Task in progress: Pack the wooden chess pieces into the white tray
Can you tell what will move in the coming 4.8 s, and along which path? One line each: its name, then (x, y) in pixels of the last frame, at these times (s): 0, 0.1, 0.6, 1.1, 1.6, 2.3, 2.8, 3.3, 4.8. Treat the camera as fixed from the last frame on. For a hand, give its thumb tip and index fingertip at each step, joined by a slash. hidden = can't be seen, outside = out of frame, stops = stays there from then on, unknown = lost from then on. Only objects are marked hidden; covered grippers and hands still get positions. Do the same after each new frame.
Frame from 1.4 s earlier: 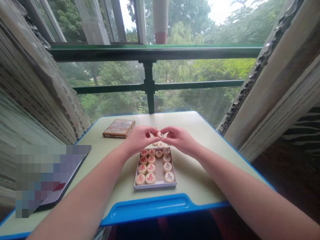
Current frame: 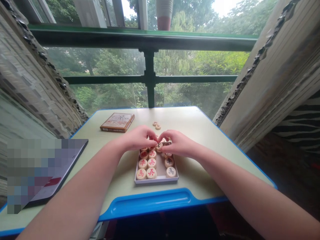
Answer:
round wooden chess piece: (155, 123) (155, 123) (155, 123) (155, 123) (155, 123) (155, 123) (155, 123) hidden (162, 124)
left hand: (155, 144)/(157, 144) (155, 144)/(157, 144) (154, 142)/(156, 144) (154, 143)/(157, 145) (153, 143)/(157, 145) (148, 126)/(150, 122) (146, 129)/(152, 121) (152, 128)/(157, 124) (154, 128)/(156, 125)
right hand: (162, 149)/(158, 143) (162, 149)/(158, 143) (162, 149)/(158, 144) (160, 149)/(159, 145) (161, 146)/(159, 143) (169, 132)/(164, 130) (166, 129)/(163, 118) (161, 130)/(156, 124) (162, 125)/(161, 120)

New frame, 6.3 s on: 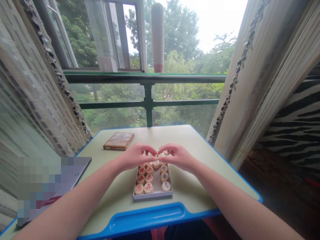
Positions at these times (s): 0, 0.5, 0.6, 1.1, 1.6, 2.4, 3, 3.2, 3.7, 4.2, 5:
round wooden chess piece: (157, 155) (156, 160) (155, 162) (156, 166) (155, 167) (156, 169) (155, 172) stops
left hand: (157, 158)/(157, 156) (155, 162)/(157, 159) (155, 163)/(157, 160) (154, 169)/(153, 166) (153, 169)/(155, 165) (153, 170)/(157, 169) (151, 166)/(156, 170) (149, 163)/(154, 168) (146, 163)/(149, 168) (144, 154)/(149, 152) (156, 156)/(157, 151)
right hand: (159, 157)/(158, 153) (159, 163)/(157, 157) (160, 164)/(157, 158) (160, 169)/(157, 165) (160, 168)/(157, 167) (160, 169)/(157, 172) (158, 172)/(156, 173) (159, 171)/(156, 173) (165, 151)/(160, 152) (167, 152)/(164, 150) (154, 158)/(159, 152)

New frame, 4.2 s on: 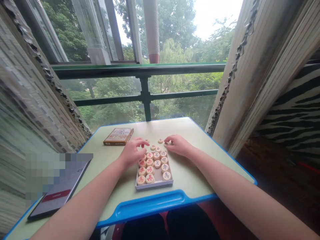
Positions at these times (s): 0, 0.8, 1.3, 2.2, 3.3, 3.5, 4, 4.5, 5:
round wooden chess piece: (161, 141) (159, 145) (157, 145) (156, 150) (158, 147) (158, 147) (160, 142) stops
left hand: (145, 148)/(150, 147) (156, 150)/(157, 145) (155, 149)/(155, 144) (156, 155)/(155, 151) (156, 151)/(157, 148) (155, 150)/(156, 147) (155, 160)/(155, 157) (151, 158)/(155, 161) (148, 156)/(154, 160)
right hand: (167, 146)/(164, 143) (155, 151)/(159, 146) (157, 150)/(157, 144) (160, 153)/(158, 151) (159, 152)/(162, 143) (158, 150)/(160, 143) (161, 161)/(158, 158) (160, 162)/(158, 161) (160, 162)/(157, 164)

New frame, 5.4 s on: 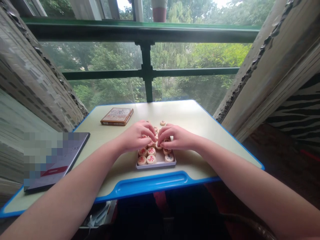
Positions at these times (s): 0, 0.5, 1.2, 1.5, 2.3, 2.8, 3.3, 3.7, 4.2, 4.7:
round wooden chess piece: (163, 123) (163, 123) (163, 123) (165, 124) (165, 125) (167, 127) (166, 143) (162, 146) (160, 148) (159, 149)
left hand: (149, 138)/(156, 144) (149, 138)/(156, 144) (147, 130)/(154, 130) (150, 126)/(155, 125) (153, 127)/(154, 124) (153, 123)/(155, 120) (151, 134)/(152, 129) (152, 145)/(153, 140) (157, 151)/(158, 144) (156, 149)/(159, 141)
right hand: (162, 144)/(158, 146) (165, 136)/(160, 139) (169, 124)/(162, 123) (165, 127)/(162, 125) (166, 127)/(164, 122) (165, 126)/(164, 123) (166, 142)/(164, 136) (163, 146)/(163, 135) (162, 153)/(162, 145) (162, 150)/(160, 144)

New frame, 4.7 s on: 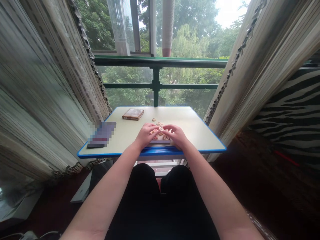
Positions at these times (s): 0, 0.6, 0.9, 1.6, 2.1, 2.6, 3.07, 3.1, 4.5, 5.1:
round wooden chess piece: (161, 129) (161, 129) (162, 129) (161, 132) (161, 132) (161, 133) hidden hidden (160, 135) (160, 136)
left hand: (160, 131)/(161, 127) (160, 131)/(161, 128) (160, 132)/(160, 130) (158, 133)/(160, 132) (158, 132)/(160, 133) (159, 134)/(161, 133) (160, 134)/(161, 134) (160, 135)/(161, 134) (150, 130)/(155, 132) (151, 131)/(155, 133)
right hand: (163, 131)/(162, 129) (162, 132)/(162, 130) (163, 132)/(163, 130) (162, 133)/(162, 132) (163, 133)/(162, 133) (162, 132)/(161, 133) (162, 133)/(161, 135) stops

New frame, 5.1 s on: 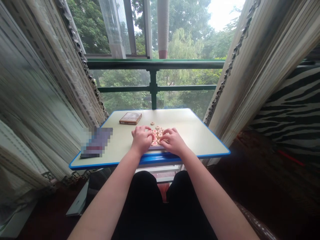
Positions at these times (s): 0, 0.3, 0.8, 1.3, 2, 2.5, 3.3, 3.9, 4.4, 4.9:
round wooden chess piece: (152, 123) (152, 123) (152, 123) (152, 123) (152, 123) (152, 123) (155, 123) (156, 123) (155, 123) (157, 118)
left hand: (150, 136)/(154, 139) (151, 136)/(155, 139) (152, 137)/(155, 138) (156, 136)/(159, 135) (151, 133)/(155, 133) (149, 119)/(153, 118) (154, 123)/(154, 124) (154, 123)/(154, 123) (155, 124)/(155, 124) (156, 120)/(156, 119)
right hand: (160, 141)/(160, 142) (161, 140)/(160, 141) (159, 142)/(157, 141) (166, 135)/(162, 135) (166, 133)/(163, 132) (162, 122)/(158, 122) (159, 122)/(156, 122) (158, 124)/(157, 123) (157, 123)/(157, 123) (157, 119)/(158, 119)

